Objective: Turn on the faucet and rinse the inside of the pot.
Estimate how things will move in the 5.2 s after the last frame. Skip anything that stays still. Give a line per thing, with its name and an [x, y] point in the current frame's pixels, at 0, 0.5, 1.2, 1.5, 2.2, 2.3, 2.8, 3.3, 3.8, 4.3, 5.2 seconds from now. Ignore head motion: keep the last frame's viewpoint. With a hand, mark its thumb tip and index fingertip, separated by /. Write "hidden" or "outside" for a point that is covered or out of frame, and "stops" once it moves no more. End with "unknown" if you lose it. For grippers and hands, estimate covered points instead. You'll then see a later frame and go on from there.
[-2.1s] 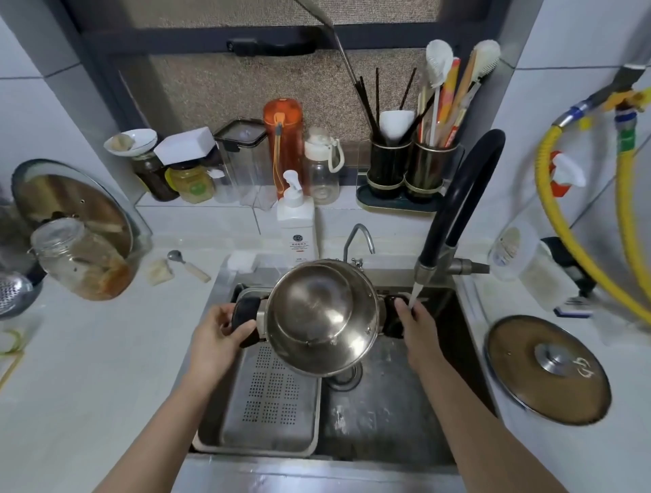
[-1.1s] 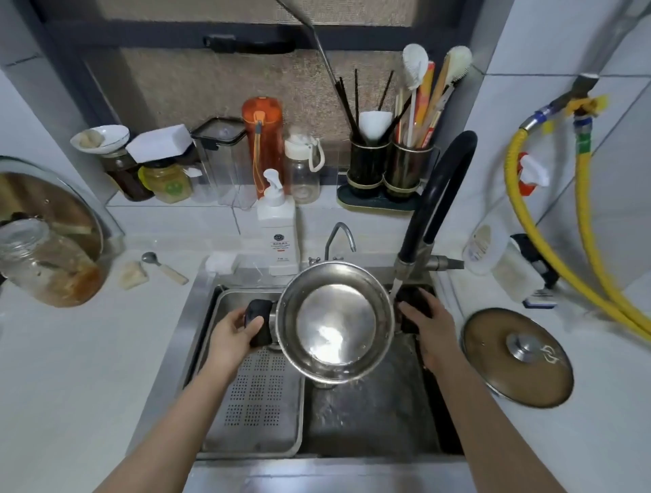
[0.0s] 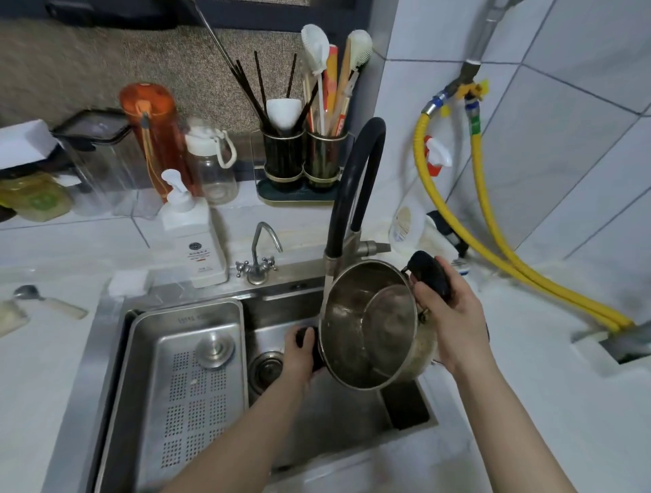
steel pot with black handles: [374, 325] [397, 307] [342, 348] [307, 352] [312, 319] [312, 317] [304, 346] [311, 347] [339, 343] [305, 347] [336, 350]
left hand: [312, 330]/[310, 323] [332, 301]/[329, 297] [267, 309]/[275, 312] [248, 313]/[247, 300] [244, 361]/[233, 347] [243, 356]/[231, 344] [287, 327]/[281, 313] [313, 308]/[304, 294] [345, 305]/[337, 287] [298, 290]/[285, 279] [340, 288]/[330, 294]
right hand: [413, 282]/[432, 253] [457, 269]/[478, 242] [420, 339]/[413, 338] [366, 360]/[374, 357] [373, 332]/[382, 312] [371, 337]/[379, 320] [341, 309]/[337, 302] [326, 315]/[319, 307] [355, 317]/[358, 309] [311, 297]/[312, 298] [349, 298]/[346, 293]

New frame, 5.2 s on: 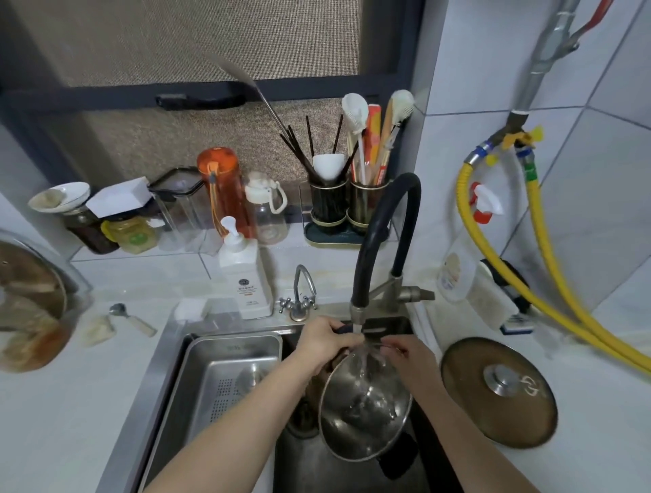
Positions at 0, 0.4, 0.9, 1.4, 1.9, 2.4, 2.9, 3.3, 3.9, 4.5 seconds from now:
steel pot with black handles: [361, 403] [340, 390] [342, 373] [331, 384] [366, 381] [357, 383] [340, 395] [323, 412] [320, 417] [318, 430]
left hand: [369, 337]/[358, 342] [341, 327]/[333, 326] [328, 306]/[321, 316] [335, 347]/[333, 337] [376, 348]/[378, 331] [362, 341]/[359, 334] [321, 332]/[315, 338] [277, 341]/[272, 356] [271, 336]/[265, 351] [279, 345]/[283, 351]
right hand: [381, 347]/[379, 342] [330, 376]/[330, 367] [348, 339]/[349, 353] [354, 340]/[342, 341] [405, 324]/[408, 307] [408, 310]/[411, 301] [376, 346]/[379, 335] [363, 378]/[366, 361] [348, 392]/[382, 359] [347, 424]/[392, 381]

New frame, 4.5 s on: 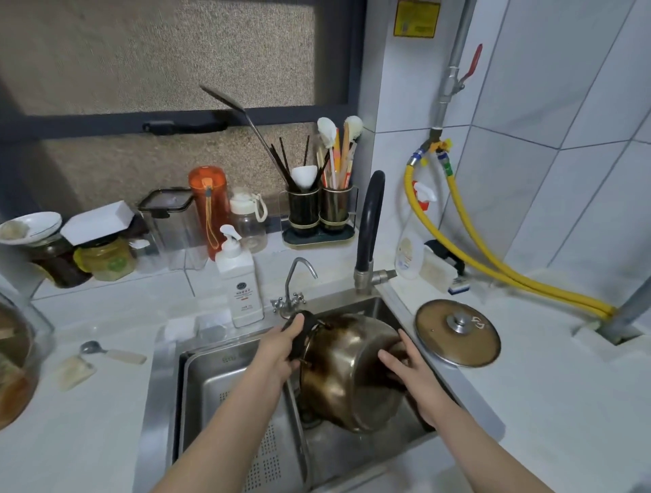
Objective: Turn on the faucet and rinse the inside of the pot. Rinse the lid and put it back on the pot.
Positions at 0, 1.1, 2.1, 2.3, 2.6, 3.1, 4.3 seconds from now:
steel pot with black handles: [352, 372] [375, 367] [592, 392] [603, 395] [603, 396] [568, 367] [568, 367]
brown glass lid with metal knob: [458, 332] [458, 332] [458, 332] [458, 332] [458, 332] [458, 332] [392, 325]
left hand: [305, 315]/[307, 321] [343, 362]/[336, 366] [540, 380]/[554, 347] [547, 382]/[562, 347] [549, 382]/[558, 344] [505, 350]/[497, 342] [379, 323]/[374, 316]
right hand: [377, 354]/[394, 328] [402, 368]/[410, 345] [633, 439]/outside [642, 439]/outside [642, 443]/outside [600, 380]/[601, 364] [397, 311]/[396, 299]

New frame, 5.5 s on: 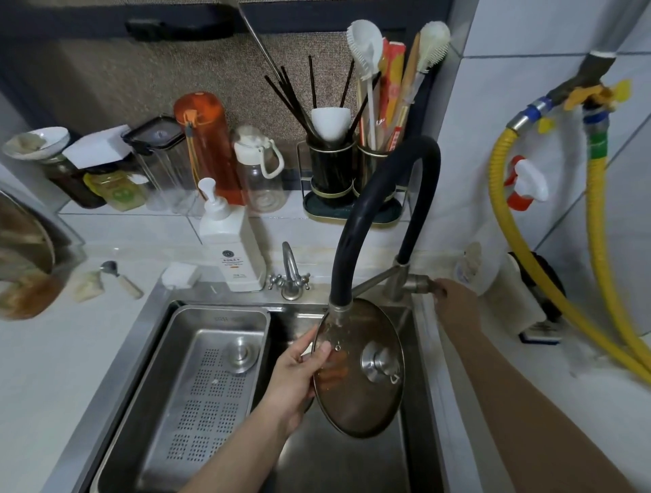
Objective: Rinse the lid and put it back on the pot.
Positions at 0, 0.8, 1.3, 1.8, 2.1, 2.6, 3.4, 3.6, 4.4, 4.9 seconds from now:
brown glass lid with metal knob: [358, 368] [352, 363] [352, 357] [319, 354] [333, 355] [338, 358] [314, 360] [315, 372] [350, 374] [349, 375]
left hand: [332, 349]/[329, 325] [329, 347]/[322, 322] [328, 370]/[340, 327] [315, 385]/[327, 367] [292, 373]/[287, 333] [287, 365]/[294, 325] [323, 400]/[339, 378] [322, 363]/[331, 352] [348, 337]/[343, 329] [329, 329]/[330, 316]
right hand: [443, 292]/[435, 287] [386, 337]/[380, 330] [365, 376]/[372, 362] [362, 345]/[344, 357] [364, 382]/[362, 361] [367, 404]/[365, 365] [350, 351]/[348, 340] [330, 354]/[336, 323] [392, 332]/[401, 310] [403, 310]/[417, 287]

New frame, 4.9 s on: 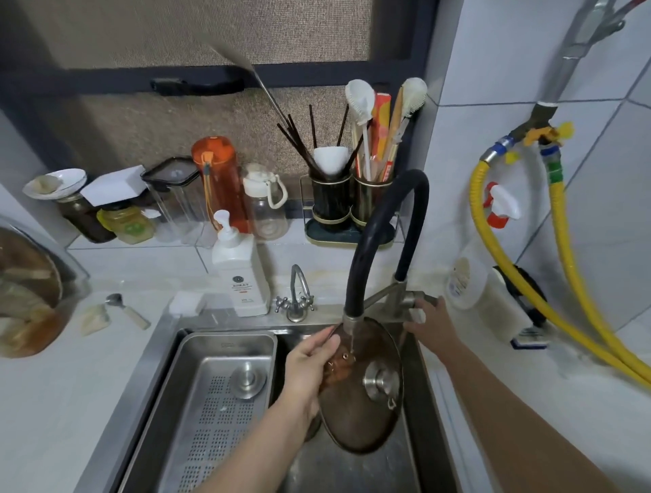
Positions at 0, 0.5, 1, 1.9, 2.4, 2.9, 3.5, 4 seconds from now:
brown glass lid with metal knob: [361, 385] [342, 393] [318, 418] [408, 440] outside outside outside outside
left hand: [341, 342]/[341, 330] [315, 352]/[312, 341] [289, 381]/[289, 365] [360, 398]/[373, 373] outside outside outside outside
right hand: [404, 323]/[415, 301] [367, 366]/[371, 355] [336, 404]/[350, 381] [424, 436]/[440, 406] outside outside outside outside

